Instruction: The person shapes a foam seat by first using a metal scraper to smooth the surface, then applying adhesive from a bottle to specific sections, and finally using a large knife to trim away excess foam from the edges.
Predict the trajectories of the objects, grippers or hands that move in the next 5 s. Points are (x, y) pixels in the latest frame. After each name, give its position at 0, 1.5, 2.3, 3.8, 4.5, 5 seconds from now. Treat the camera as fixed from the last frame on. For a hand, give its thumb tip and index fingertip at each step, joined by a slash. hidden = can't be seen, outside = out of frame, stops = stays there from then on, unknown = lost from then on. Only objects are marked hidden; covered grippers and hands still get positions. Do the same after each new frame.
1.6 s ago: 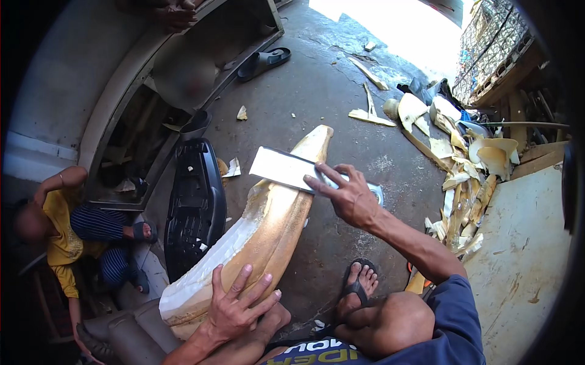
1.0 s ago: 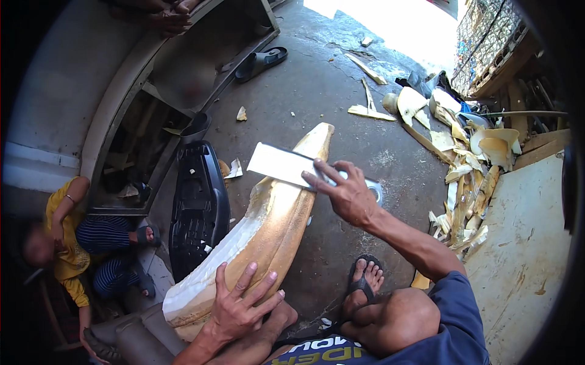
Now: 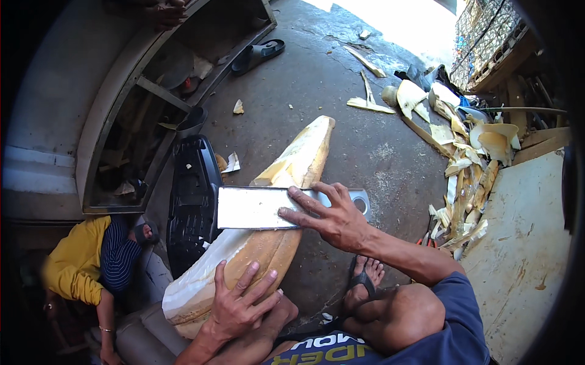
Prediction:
yellow and white foam seat: (256, 233) (284, 200) (307, 200) (344, 214) (371, 181) (333, 156)
flat metal scraper: (291, 208) (410, 195) (424, 185) (433, 161) (445, 212) (442, 217)
left hand: (264, 306)/(275, 296) (293, 286)/(302, 277) (246, 163)/(257, 179) (300, 210)/(258, 207) (338, 106)/(333, 85) (314, 184)/(317, 163)
right hand: (322, 207)/(287, 202) (401, 209)/(416, 192) (423, 208)/(424, 172) (435, 184)/(431, 156) (418, 233)/(429, 212) (452, 225)/(470, 217)

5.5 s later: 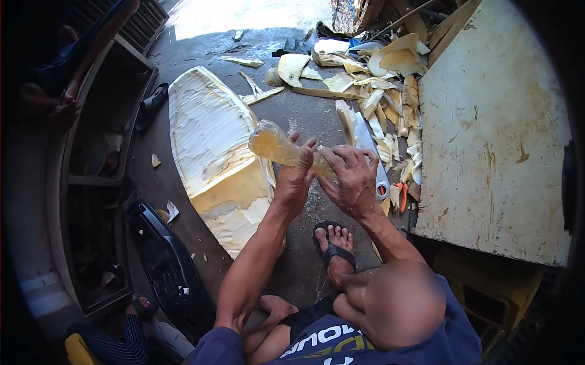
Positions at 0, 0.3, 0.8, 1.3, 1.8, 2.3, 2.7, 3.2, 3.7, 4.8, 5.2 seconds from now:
clear plastic bottle of amber glue: (294, 156) (231, 143) (212, 142) (227, 148) (228, 175) (220, 164) (223, 160) (210, 156) (220, 153) (186, 153) (185, 159)
small glue-stained bottle cap: hidden (287, 162) (268, 172) (288, 175) (280, 201) (284, 189) (286, 183) (277, 185) (277, 185) (260, 221) (264, 212)
left hand: (307, 149)/(308, 141) (211, 125)/(229, 127) (175, 126)/(210, 131) (185, 139)/(231, 113) (153, 136)/(200, 127) (188, 144)/(218, 139) (186, 141)/(222, 135) (167, 148)/(204, 134) (206, 138)/(226, 142) (162, 138)/(181, 143) (160, 145)/(179, 146)
right hand: (322, 178)/(325, 149) (369, 182)/(373, 173) (284, 195)/(276, 174) (275, 184)/(274, 163) (270, 213)/(269, 191) (270, 208)/(280, 178) (271, 199)/(280, 170) (271, 200)/(271, 172) (272, 202)/(275, 176) (264, 228)/(258, 213) (266, 227)/(251, 213)

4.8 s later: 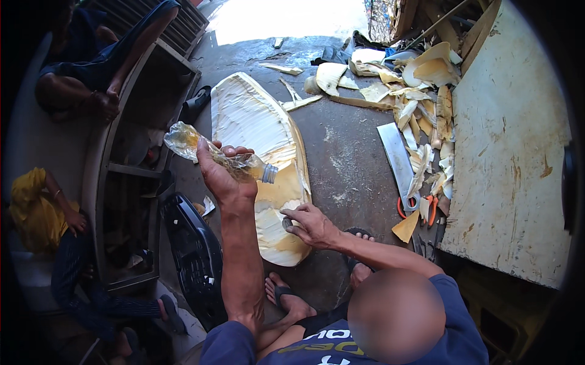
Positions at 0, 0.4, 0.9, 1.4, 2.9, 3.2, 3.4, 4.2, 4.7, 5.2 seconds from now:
clear plastic bottle of amber glue: (220, 154) (219, 160) (218, 161) (238, 160) stops
left hand: (198, 139)/(216, 144) (196, 145)/(214, 148) (195, 148)/(214, 150) (220, 142)/(234, 150) (301, 176)/(300, 173) (299, 175)/(299, 172) (301, 174)/(301, 170) (301, 175)/(301, 171) (300, 173)/(299, 169) (295, 173)/(296, 170)
right hand: (290, 230)/(285, 215) (293, 229)/(280, 214) (290, 206)/(274, 194) (298, 195)/(282, 187) (307, 199)/(302, 183) (310, 203)/(303, 188) (315, 200)/(306, 187) (321, 206)/(310, 196) (308, 196)/(302, 172) (314, 198)/(310, 175)

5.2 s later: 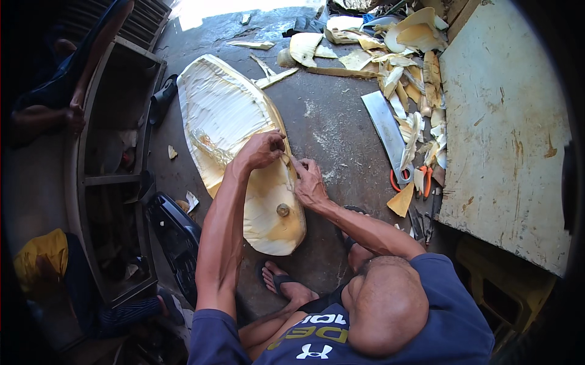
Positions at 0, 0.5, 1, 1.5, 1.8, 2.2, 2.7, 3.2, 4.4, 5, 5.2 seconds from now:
clear plastic bottle of amber glue: (217, 151) (217, 151) (221, 152) (214, 149) (205, 142) (219, 150) (235, 152) stops
left hand: (278, 154)/(279, 151) (276, 148)/(281, 145) (235, 128)/(230, 118) (213, 136)/(217, 139) (185, 123)/(204, 127) (205, 122)/(214, 129) (298, 167)/(297, 160) (291, 162)/(288, 161) (283, 155)/(282, 152) (282, 155)/(281, 151) (280, 149)/(280, 148)
right hand: (301, 178)/(294, 154) (292, 180)/(278, 157) (314, 191)/(303, 170) (314, 189)/(301, 179) (276, 193)/(257, 169) (280, 193)/(261, 180) (322, 179)/(314, 162) (314, 176)/(306, 159) (301, 179)/(288, 161) (303, 182)/(294, 174) (304, 186)/(293, 181)

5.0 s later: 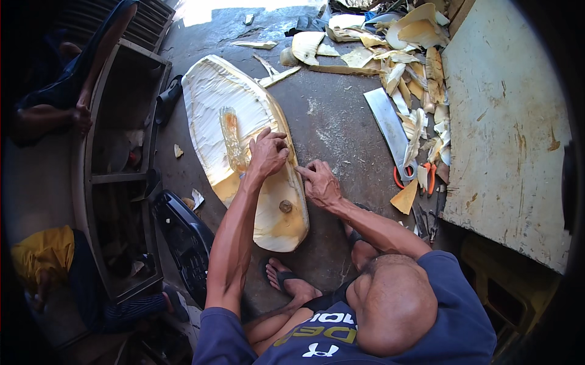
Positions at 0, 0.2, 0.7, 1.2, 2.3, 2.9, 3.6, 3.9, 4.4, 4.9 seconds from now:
clear plastic bottle of amber glue: (234, 143) (234, 143) (236, 145) (218, 150) (223, 156) stops
left hand: (286, 153)/(284, 150) (283, 147)/(283, 146) (236, 137)/(233, 127) (233, 136)/(226, 143) (231, 142)/(229, 148) (237, 135)/(234, 141) (225, 145)/(225, 151) (228, 145)/(227, 151) stops
right hand: (307, 180)/(297, 172) (308, 184)/(296, 179) (315, 183)/(303, 178) (281, 197)/(259, 185) (307, 204)/(294, 196) (280, 180)/(260, 166) (313, 186)/(299, 173) (313, 187)/(301, 183) (305, 159)/(301, 170) (294, 157)/(300, 164)

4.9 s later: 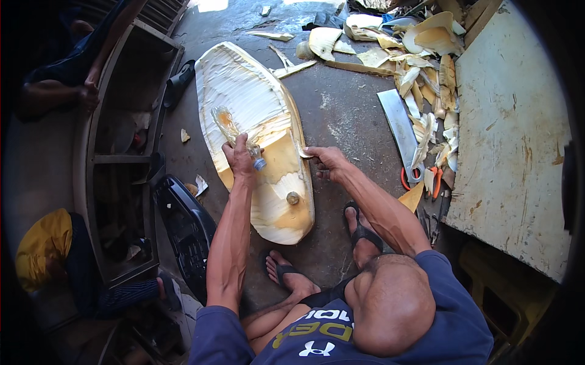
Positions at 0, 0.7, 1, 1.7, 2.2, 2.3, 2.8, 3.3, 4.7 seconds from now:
clear plastic bottle of amber glue: (239, 138) (239, 137) (239, 137) (240, 138) (241, 138) (242, 137) (240, 138) (240, 137) (248, 126)
small glue-stained bottle cap: (292, 198) (292, 198) (292, 198) (292, 198) (292, 198) (292, 198) (292, 198) (292, 198) (297, 143)
left hand: (242, 133)/(238, 137) (244, 132)/(238, 137) (244, 133)/(237, 136) (245, 132)/(239, 136) (246, 132)/(240, 136) (247, 132)/(241, 135) (246, 133)/(239, 137) (245, 133)/(238, 137) (247, 119)/(257, 117)
right hand: (305, 149)/(309, 157) (306, 158)/(310, 165) (302, 149)/(307, 157) (307, 157)/(310, 165) (309, 158)/(303, 137) (313, 155)/(307, 136) (316, 162)/(299, 148) (314, 172)/(300, 157) (297, 155)/(304, 128)

